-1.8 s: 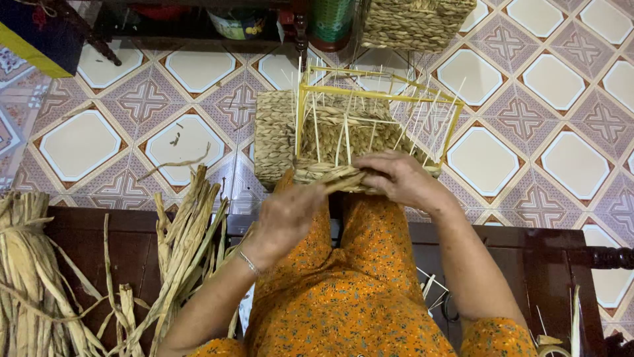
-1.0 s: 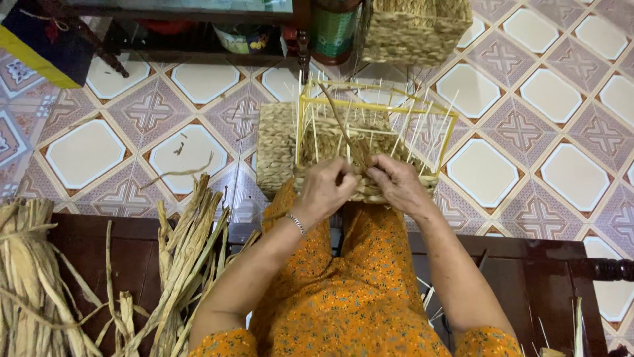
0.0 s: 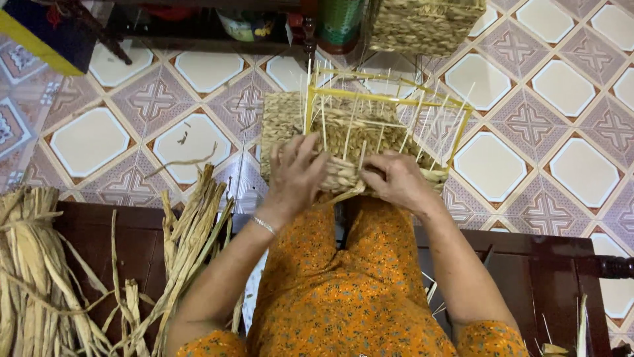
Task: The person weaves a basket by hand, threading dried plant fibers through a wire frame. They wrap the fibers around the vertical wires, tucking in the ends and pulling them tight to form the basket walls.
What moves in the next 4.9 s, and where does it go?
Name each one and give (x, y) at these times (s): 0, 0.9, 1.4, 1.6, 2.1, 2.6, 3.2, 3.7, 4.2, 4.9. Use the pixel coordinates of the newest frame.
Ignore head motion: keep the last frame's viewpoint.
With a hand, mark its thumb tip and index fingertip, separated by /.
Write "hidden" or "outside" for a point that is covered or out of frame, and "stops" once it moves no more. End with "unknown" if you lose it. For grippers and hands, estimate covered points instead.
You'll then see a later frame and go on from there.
left hand: (324, 168)/(325, 154) (344, 217)/(341, 193) (353, 174)/(353, 168) (364, 151)/(354, 150) (356, 195)/(356, 180) (329, 189)/(324, 176) (319, 149)/(331, 144) (338, 162)/(336, 167) (327, 172)/(312, 168) (304, 170)/(305, 170)
right hand: (362, 177)/(363, 173) (365, 158)/(363, 157) (370, 168)/(366, 166) (374, 170)/(368, 171) (360, 170)/(356, 169) (358, 155)/(369, 144) (351, 169)/(350, 166) (361, 160)/(357, 161) (344, 174)/(341, 158) (361, 160)/(361, 164)

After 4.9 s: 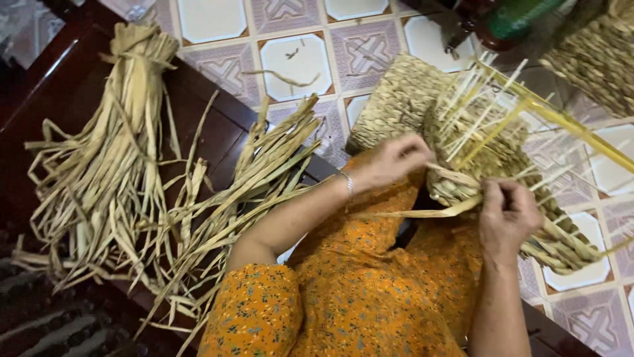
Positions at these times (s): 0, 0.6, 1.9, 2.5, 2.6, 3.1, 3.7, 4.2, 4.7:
partly woven basket with yellow wire frame: (520, 174) (532, 174) (559, 177) (548, 173) (550, 175) (547, 176) (538, 173) stops
long dried fiber strand with greenish tip: hidden (269, 162) (386, 108) (388, 138) (383, 136) (374, 148) (351, 166) (340, 166) (348, 167)
left hand: (426, 157)/(424, 157) (307, 114)/(297, 109) (469, 188)/(474, 181) (404, 183)/(412, 183) (413, 166)/(419, 167) (450, 152)/(461, 145) (430, 150)/(433, 152) (406, 140)/(409, 143) (426, 191)/(419, 172)
right hand: (494, 181)/(491, 186) (489, 186)/(487, 187) (483, 186)/(487, 188) (475, 170)/(468, 158) (467, 178)/(460, 165) (478, 169)/(478, 154) (455, 161)/(460, 163) (453, 158)/(455, 161) (453, 162)/(454, 156)

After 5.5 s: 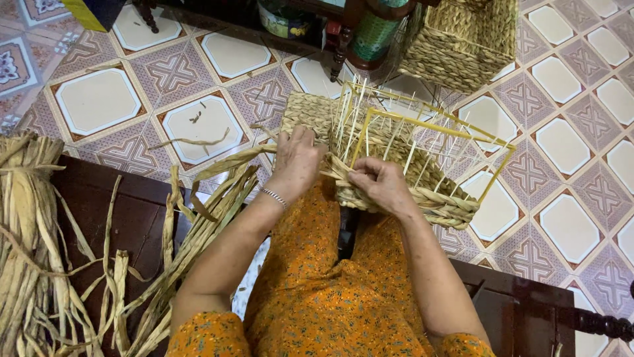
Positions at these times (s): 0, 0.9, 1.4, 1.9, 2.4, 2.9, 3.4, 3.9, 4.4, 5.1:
partly woven basket with yellow wire frame: (416, 157) (417, 156) (417, 158) (417, 159) (433, 156) (376, 117) (360, 138) (355, 146) (348, 145) (357, 145)
long dried fiber strand with greenish tip: (253, 152) (257, 206) (254, 150) (257, 156) (301, 134) (387, 126) (364, 157) (358, 165) (370, 130) (341, 172)
left hand: (318, 156)/(323, 150) (344, 194)/(334, 200) (340, 175)/(339, 179) (342, 170)/(334, 176) (317, 143)/(319, 141) (273, 118)/(259, 111) (287, 159)/(263, 143) (372, 208)/(377, 202) (412, 172)/(414, 169) (393, 179)/(392, 162)
right hand: (354, 174)/(351, 173) (354, 174)/(352, 168) (352, 177)/(351, 175) (352, 178)/(351, 178) (380, 160)/(374, 164) (486, 147)/(483, 143) (449, 172)/(455, 163) (427, 182)/(428, 181) (428, 182)/(425, 182) (420, 190)/(418, 184)

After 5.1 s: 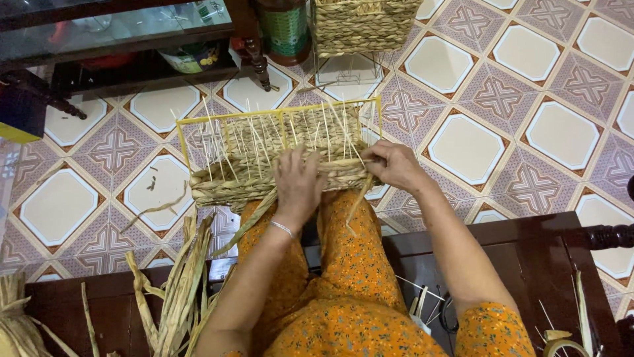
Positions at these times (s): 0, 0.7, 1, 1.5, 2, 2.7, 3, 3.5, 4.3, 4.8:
partly woven basket with yellow wire frame: (283, 157) (283, 156) (281, 156) (282, 158) (283, 154) (284, 153) (296, 145) (301, 135) (303, 149) (291, 155)
long dried fiber strand with greenish tip: (279, 188) (287, 194) (286, 194) (283, 204) (293, 224) (300, 218) (306, 210) (313, 207) (312, 222) (314, 215)
long pale dried fiber strand: hidden hidden hidden hidden hidden hidden hidden hidden (160, 241) (258, 182)
left hand: (329, 174)/(321, 158) (336, 206)/(338, 173) (337, 173)/(341, 163) (357, 163)/(344, 164) (356, 174)/(357, 181) (325, 173)/(314, 173) (314, 176)/(315, 172) (246, 171)/(247, 173) (206, 181)/(205, 178) (358, 166)/(355, 160)
right hand: (365, 168)/(362, 163) (367, 149)/(364, 147) (378, 171)/(359, 162) (367, 172)/(359, 161) (358, 158)/(355, 158) (361, 159)/(358, 163) (366, 157)/(365, 154) (363, 145)/(368, 145) (377, 162)/(381, 158) (369, 176)/(369, 172)

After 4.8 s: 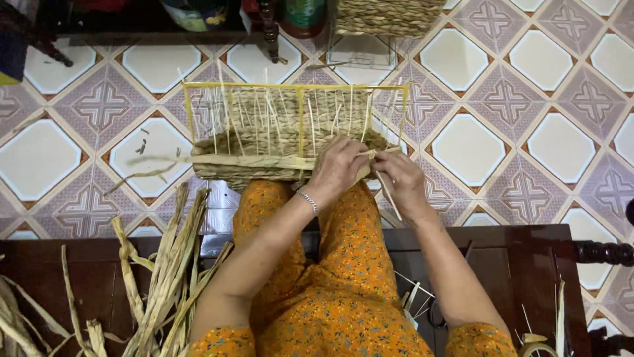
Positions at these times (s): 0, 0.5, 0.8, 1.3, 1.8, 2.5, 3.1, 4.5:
long dried fiber strand with greenish tip: (312, 203) (311, 198) (305, 194) (315, 148) (319, 149) (303, 209) (301, 209) (289, 154)
long pale dried fiber strand: (258, 161) (258, 158) (257, 156) (258, 158) (256, 168) (258, 165) (282, 173) (270, 206)
left hand: (365, 158)/(363, 151) (362, 165)/(365, 158) (320, 192)/(318, 184) (355, 173)/(359, 169) (355, 152)/(356, 153) (307, 156)/(303, 162) (276, 174)/(257, 184) (349, 149)/(349, 143)
right hand: (375, 170)/(375, 166) (375, 153)/(379, 152) (368, 146)/(364, 147) (369, 158)/(362, 158) (371, 161)/(367, 161) (357, 162)/(361, 165) (359, 148)/(363, 149) (364, 155)/(361, 155)

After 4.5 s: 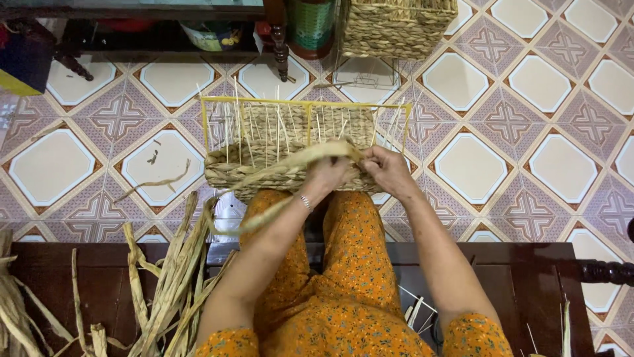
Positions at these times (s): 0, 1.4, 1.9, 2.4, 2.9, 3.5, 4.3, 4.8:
long pale dried fiber strand: (272, 210) (279, 203) (305, 115) (279, 152) (304, 236) (277, 178) (253, 166) (303, 226)
left hand: (350, 156)/(350, 151) (323, 185)/(327, 175) (344, 157)/(344, 152) (350, 181)/(353, 177) (307, 179)/(304, 181) (331, 193)/(323, 185) (324, 156)/(324, 161) (321, 168)/(322, 151)
right hand: (364, 163)/(361, 162) (346, 166)/(341, 162) (355, 166)/(353, 167) (346, 162)/(346, 163) (343, 158)/(346, 168) (335, 161)/(331, 158) (342, 163)/(344, 168) (332, 169)/(332, 174)

